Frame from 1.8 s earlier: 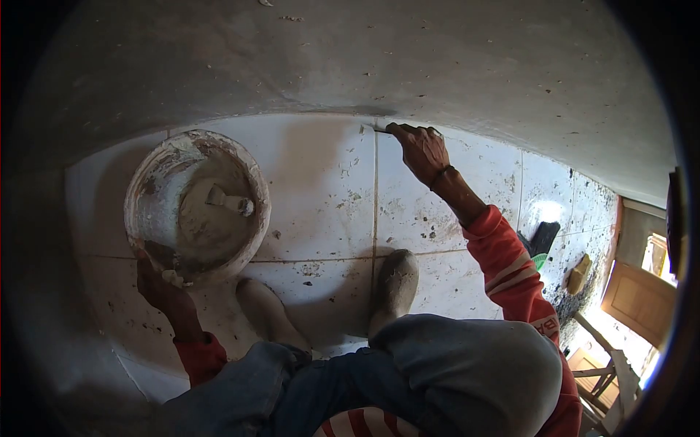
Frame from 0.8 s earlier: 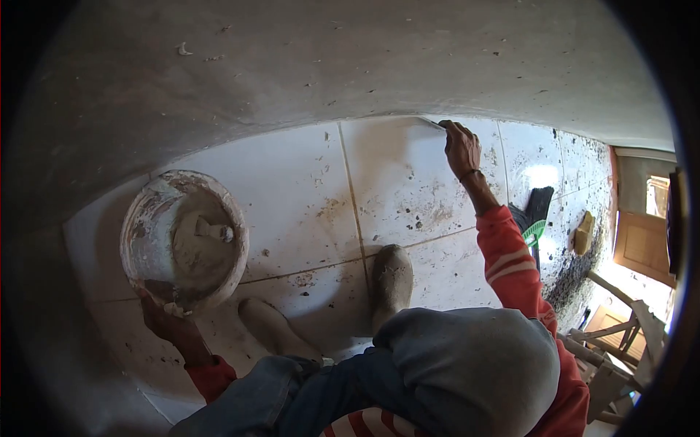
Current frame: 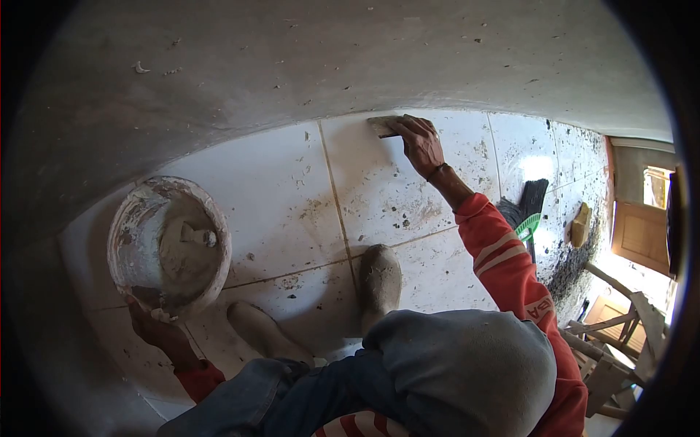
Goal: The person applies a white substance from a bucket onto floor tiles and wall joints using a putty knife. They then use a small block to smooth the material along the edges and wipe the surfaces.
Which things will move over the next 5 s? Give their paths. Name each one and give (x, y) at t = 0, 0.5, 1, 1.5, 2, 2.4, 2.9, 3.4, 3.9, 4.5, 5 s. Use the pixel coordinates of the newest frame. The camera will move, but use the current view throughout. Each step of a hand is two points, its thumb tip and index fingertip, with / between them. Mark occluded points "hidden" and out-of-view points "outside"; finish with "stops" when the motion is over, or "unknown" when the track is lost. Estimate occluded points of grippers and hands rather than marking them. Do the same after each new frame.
flat rectangular scraper: (387, 127) (384, 127) (377, 129) (358, 130) (351, 130) (386, 133) (400, 129) (412, 131) (424, 128) (444, 131) (449, 125)
left hand: (127, 299)/(130, 286) (127, 301)/(130, 287) (127, 300)/(129, 285) (129, 299)/(128, 285) (128, 298)/(133, 288) (131, 302)/(130, 289) (136, 305)/(124, 292) (135, 301)/(126, 290) (136, 304)/(127, 290) (139, 305)/(125, 288) (143, 306)/(125, 291)
right hand: (403, 131)/(392, 119) (401, 131)/(388, 118) (394, 132)/(380, 121) (375, 136)/(362, 123) (369, 137)/(355, 122) (402, 137)/(390, 126) (415, 130)/(404, 119) (428, 134)/(416, 124) (439, 133)/(429, 121) (457, 137)/(448, 124) (464, 131)/(454, 120)

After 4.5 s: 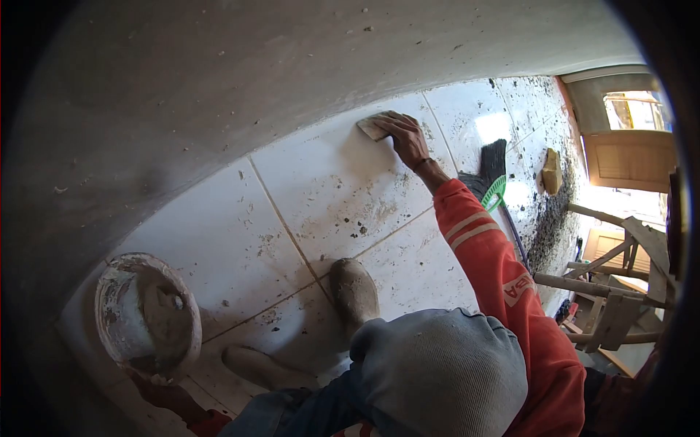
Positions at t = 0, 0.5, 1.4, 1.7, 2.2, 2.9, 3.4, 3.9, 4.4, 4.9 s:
plaster-stained bucket with putty knife: (148, 317) (148, 319) (149, 314) (155, 336) outside outside outside outside outside outside
flat rectangular scraper: (376, 127) (381, 118) (365, 143) (300, 157) (205, 283) (171, 290) (173, 302) (98, 292) (116, 331) (103, 356)
left hand: (141, 376)/(124, 363) (145, 375)/(126, 365) (136, 374)/(129, 362) (144, 391)/(139, 379) outside outside outside outside outside outside
right hand: (392, 128)/(378, 118) (398, 120)/(384, 111) (382, 140)/(377, 136) (296, 166)/(302, 160) (210, 281)/(204, 270) (177, 293)/(173, 284) (171, 303)/(171, 288) (97, 292)/(94, 284) (114, 326)/(113, 322) (102, 354)/(100, 348)

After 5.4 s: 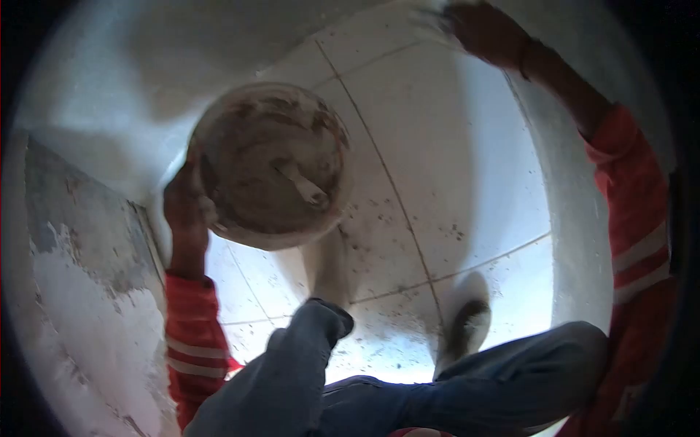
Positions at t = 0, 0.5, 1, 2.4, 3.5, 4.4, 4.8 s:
plaster-stained bucket with putty knife: (271, 166) (257, 149) (257, 150) (262, 185) stops
flat rectangular scraper: (435, 24) (457, 82) (448, 37) (410, 22) outside outside outside
left hand: (189, 172)/(198, 155) (195, 129)/(209, 128) (195, 139)/(205, 143) (192, 204)/(205, 198) stops
right hand: (452, 29)/(445, 15) (468, 81)/(470, 70) (448, 35)/(461, 34) (415, 36)/(422, 42) outside (447, 2)/outside (445, 6)/(456, 5)

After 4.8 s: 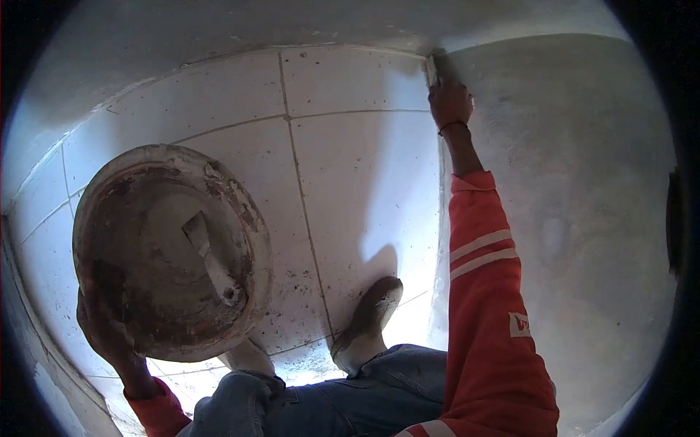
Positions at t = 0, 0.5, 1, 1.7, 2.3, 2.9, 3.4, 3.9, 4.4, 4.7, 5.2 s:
flat rectangular scraper: (432, 74) (405, 80) (419, 84) (395, 78) (332, 30) (285, 40) (306, 76) (267, 75) (240, 75) (221, 77) (190, 93)
left hand: (84, 294)/(87, 273) (92, 305)/(87, 281) (82, 292)/(92, 268) (85, 287)/(94, 269) (90, 289)/(99, 268) (96, 295)/(105, 277) (90, 286)/(99, 265) (92, 294)/(97, 272) (94, 293)/(102, 272) (96, 294)/(101, 272) (97, 295)/(108, 280)
right hand: (432, 84)/(440, 87) (404, 97)/(408, 96) (414, 99)/(417, 98) (396, 98)/(396, 91) (362, 33)/(356, 25) (319, 43)/(309, 30) (332, 90)/(318, 74) (291, 93)/(284, 76) (264, 90)/(252, 70) (240, 96)/(232, 75) (207, 111)/(201, 91)

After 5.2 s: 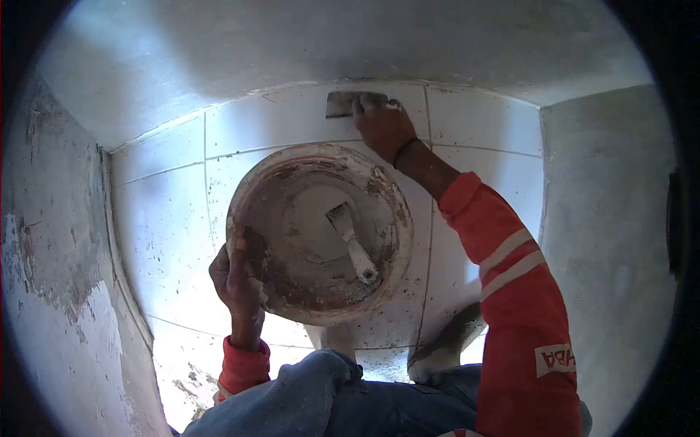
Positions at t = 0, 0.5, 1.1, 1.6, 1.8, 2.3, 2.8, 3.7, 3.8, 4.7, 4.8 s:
flat rectangular scraper: (351, 104) (348, 101) (390, 108) (376, 103) (373, 108) (370, 107) (379, 80) (361, 84) (359, 82) (350, 81) (353, 78)
left hand: (237, 241)/(250, 233) (236, 242)/(254, 253) (235, 244)/(252, 251) (238, 243)/(244, 225) (238, 246)/(245, 229) (236, 243)/(249, 234) (235, 243)/(245, 229) (234, 243)/(246, 231) (235, 244)/(245, 230) (235, 245)/(249, 236) (235, 245)/(248, 236)
right hand: (366, 122)/(361, 104) (361, 120)/(356, 101) (406, 130)/(399, 111) (390, 116)/(386, 101) (390, 121)/(381, 103) (384, 119)/(376, 102) (399, 89)/(392, 81) (384, 90)/(374, 81) (381, 90)/(371, 81) (372, 92)/(362, 84) (372, 92)/(362, 83)

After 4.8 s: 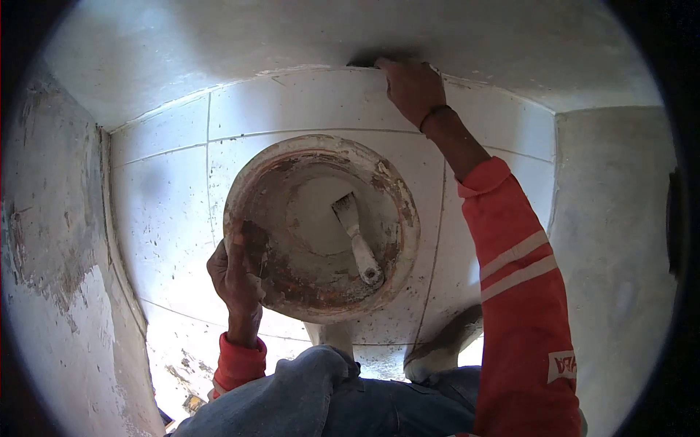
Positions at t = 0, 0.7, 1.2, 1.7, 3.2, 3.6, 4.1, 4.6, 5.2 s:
flat rectangular scraper: (370, 64) (460, 82) (460, 98) (448, 90) (509, 110) (506, 129) (463, 110) (471, 121) (456, 176)
right hand: (389, 80)/(379, 70) (475, 93)/(473, 85) (479, 110)/(472, 98) (468, 105)/(457, 86) (513, 128)/(509, 116) (514, 151)/(511, 135) (467, 128)/(470, 103) (468, 130)/(471, 126) (466, 185)/(467, 177)

